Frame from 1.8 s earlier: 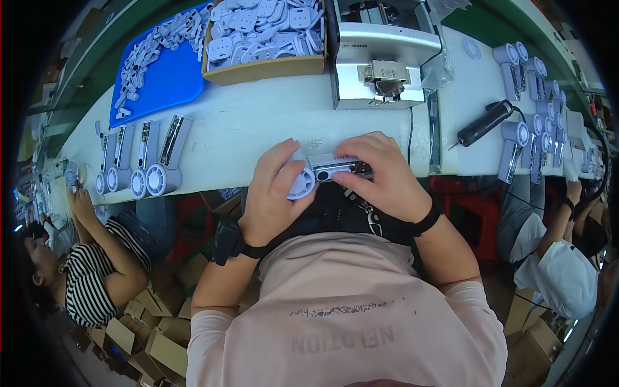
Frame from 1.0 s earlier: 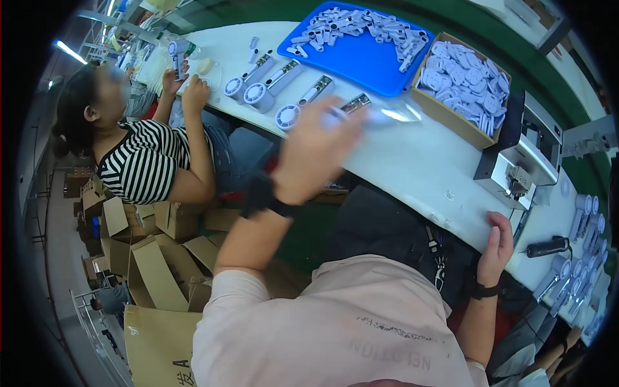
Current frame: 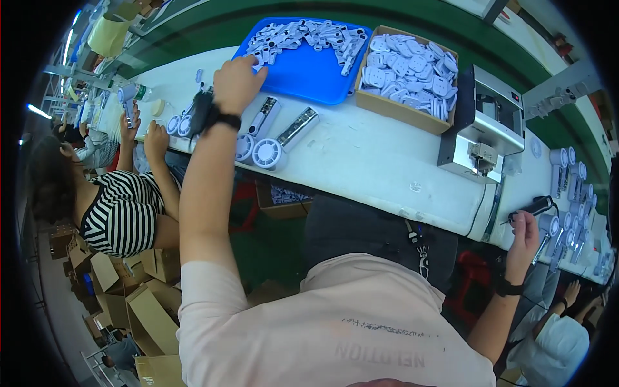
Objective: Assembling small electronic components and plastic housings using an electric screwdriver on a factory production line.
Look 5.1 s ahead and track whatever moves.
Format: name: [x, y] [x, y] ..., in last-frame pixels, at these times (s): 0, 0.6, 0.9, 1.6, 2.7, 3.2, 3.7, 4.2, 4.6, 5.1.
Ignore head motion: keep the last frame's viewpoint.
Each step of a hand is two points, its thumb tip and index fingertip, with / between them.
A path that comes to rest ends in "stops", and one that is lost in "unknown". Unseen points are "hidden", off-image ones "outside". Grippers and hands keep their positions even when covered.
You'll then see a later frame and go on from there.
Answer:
lavender handheld fan: [282, 141] [282, 141] [294, 137] [413, 194] [401, 190] [403, 190] [401, 214] [401, 211] [397, 216] [402, 220]
narrow lavender button cover: [255, 66] [384, 187] [424, 221] [457, 216] [408, 190] [411, 194] [400, 222] [401, 217] [400, 221] [407, 222]
left hand: [260, 72]/[254, 64] [364, 185]/[370, 159] [354, 172]/[352, 147] [405, 204]/[418, 185] [397, 198]/[404, 185] [394, 202]/[407, 191] [395, 229]/[403, 205] [393, 226]/[401, 201] [394, 228]/[402, 203] [393, 234]/[409, 200]
right hand: [520, 217]/[517, 213] [425, 216]/[433, 197] [425, 231]/[428, 216] [455, 225]/[459, 214] [424, 203]/[424, 194] [418, 205]/[418, 190] [412, 227]/[412, 204] [411, 226]/[410, 201] [413, 229]/[410, 205] [420, 229]/[419, 205]

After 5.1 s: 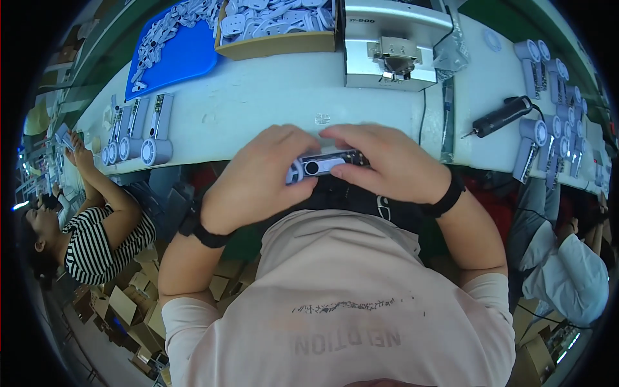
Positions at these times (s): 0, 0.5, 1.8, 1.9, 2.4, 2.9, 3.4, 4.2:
lavender handheld fan: [317, 165] [343, 176] [327, 196] [308, 185] [297, 140] [169, 126] [161, 119] [161, 123]
black electric screwdriver: [501, 116] [501, 116] [501, 116] [501, 116] [501, 116] [501, 116] [502, 113] [536, 207]
narrow lavender button cover: [323, 166] [353, 164] [347, 191] [338, 183] [326, 135] hidden hidden hidden
left hand: [311, 185]/[318, 139] [340, 193]/[340, 159] [323, 209]/[324, 171] [309, 200]/[302, 157] [301, 152]/[300, 115] [182, 137]/[161, 131] [172, 125]/[149, 125] [185, 133]/[156, 125]
right hand: [344, 170]/[334, 141] [361, 182]/[374, 159] [357, 206]/[367, 184] [351, 196]/[355, 172] [350, 148]/[339, 126] [413, 156]/[419, 134] [488, 116]/[504, 125] [527, 194]/[534, 190]

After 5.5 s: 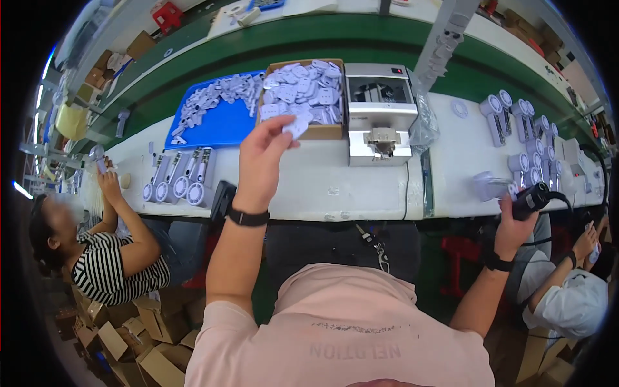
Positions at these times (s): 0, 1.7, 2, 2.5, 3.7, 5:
lavender handheld fan: [493, 186] [363, 195] [358, 196] [364, 205] [373, 200] [371, 190]
black electric screwdriver: [528, 201] [474, 188] [479, 177] [422, 109] [427, 161] [451, 154]
lavender square end cap: [298, 123] [377, 189] [353, 186] [372, 199] [377, 193] [375, 181]
left hand: [290, 135]/[294, 121] [372, 204]/[382, 184] [356, 202]/[360, 182] [370, 211]/[371, 191] [383, 201]/[381, 181] [375, 196]/[379, 180]
right hand: [508, 195]/[525, 188] [443, 187]/[460, 168] [450, 173]/[468, 152] [379, 119]/[395, 93] [392, 172]/[417, 120] [407, 162]/[426, 98]

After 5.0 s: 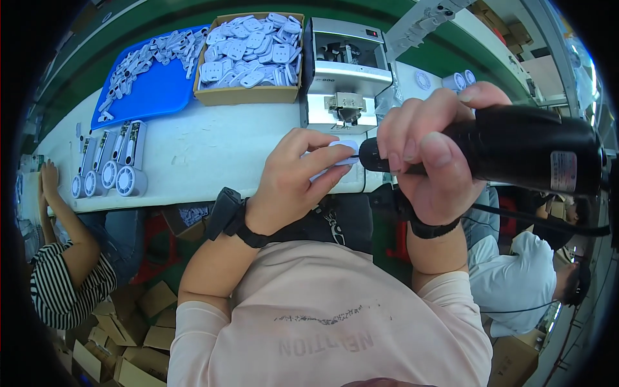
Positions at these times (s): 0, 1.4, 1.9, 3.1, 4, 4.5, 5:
lavender handheld fan: [334, 162] [326, 169] [324, 167] [327, 172] [328, 167] [333, 172] [339, 176]
black electric screwdriver: [488, 150] [439, 73] [386, 59] [549, 261] [548, 252] [541, 209] [510, 173]
lavender square end cap: [343, 153] [338, 164] [341, 156] [341, 166] [337, 158] [341, 164] [347, 172]
left hand: [342, 170]/[350, 153] [337, 177]/[341, 152] [340, 172]/[342, 147] [350, 180]/[356, 163] [351, 176]/[356, 164] [353, 180]/[352, 150] [359, 187]/[355, 156]
right hand: [433, 148]/[464, 78] [375, 80]/[397, 52] [339, 66]/[358, 49] [474, 182]/[508, 112] [475, 191]/[508, 122] [471, 165]/[502, 107] [434, 170]/[468, 122]

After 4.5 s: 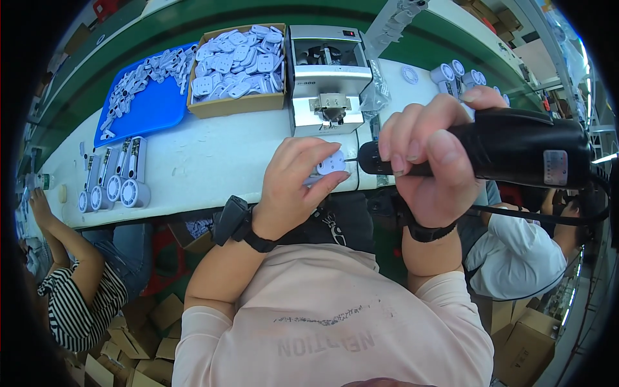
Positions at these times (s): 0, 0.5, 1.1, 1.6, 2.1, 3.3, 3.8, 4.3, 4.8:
lavender handheld fan: [321, 170] [327, 174] [334, 176] [294, 170] [277, 169] [277, 169] [272, 170] [279, 174] [288, 188]
black electric screwdriver: [484, 150] [450, 126] [473, 132] [412, 130] [408, 135] stops
narrow lavender button cover: hidden hidden hidden hidden [139, 93] [303, 198] [282, 167] [287, 171] [291, 191]
lavender square end cap: [331, 163] [338, 171] [348, 176] [326, 170] [325, 168] [325, 168] hidden hidden hidden
left hand: [342, 177]/[337, 147] [348, 183]/[340, 153] [333, 190]/[347, 148] [290, 168]/[298, 139] [157, 91]/[153, 84] [272, 206]/[270, 190] [281, 179]/[283, 161] [280, 182]/[285, 168] [283, 202]/[287, 176]
right hand: [441, 142]/[467, 78] [402, 151]/[434, 100] [474, 117]/[465, 102] [408, 118]/[415, 116] [425, 144]/[429, 138] [311, 204]/[307, 189] [295, 175]/[295, 165] [307, 182]/[312, 167] [304, 200]/[296, 176]

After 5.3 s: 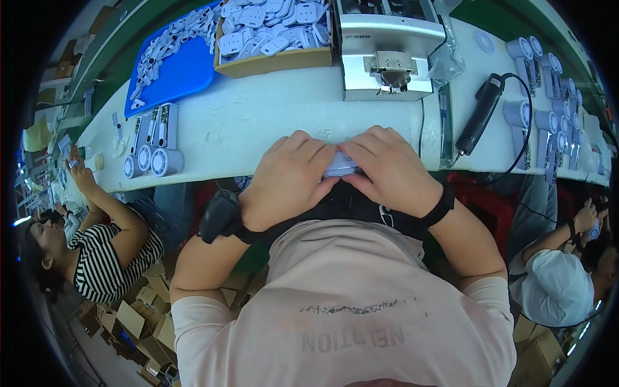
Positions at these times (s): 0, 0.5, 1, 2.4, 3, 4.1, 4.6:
lavender handheld fan: [334, 163] [258, 135] [180, 124] [181, 146] stops
lavender handheld fan: [517, 126] [517, 126] [516, 124] [406, 144] [385, 165] [356, 157] [358, 156]
black electric screwdriver: [481, 114] [481, 114] [481, 114] [481, 114] [492, 114] [494, 67] [588, 167]
narrow lavender button cover: [339, 170] [257, 137] [180, 120] [178, 132] stops
lavender square end cap: hidden hidden hidden [402, 137] [381, 165] [379, 146] [384, 145]
left hand: [333, 181]/[336, 153] [258, 152]/[250, 131] [184, 132]/[173, 125] [389, 156]/[414, 145] [375, 176]/[394, 170] [384, 162]/[385, 130] [388, 159]/[390, 125]
right hand: [354, 178]/[345, 150] [451, 167]/[459, 143] [521, 156]/[532, 151] [398, 162]/[417, 119] [483, 111]/[486, 102] [448, 60]/[463, 5] unknown

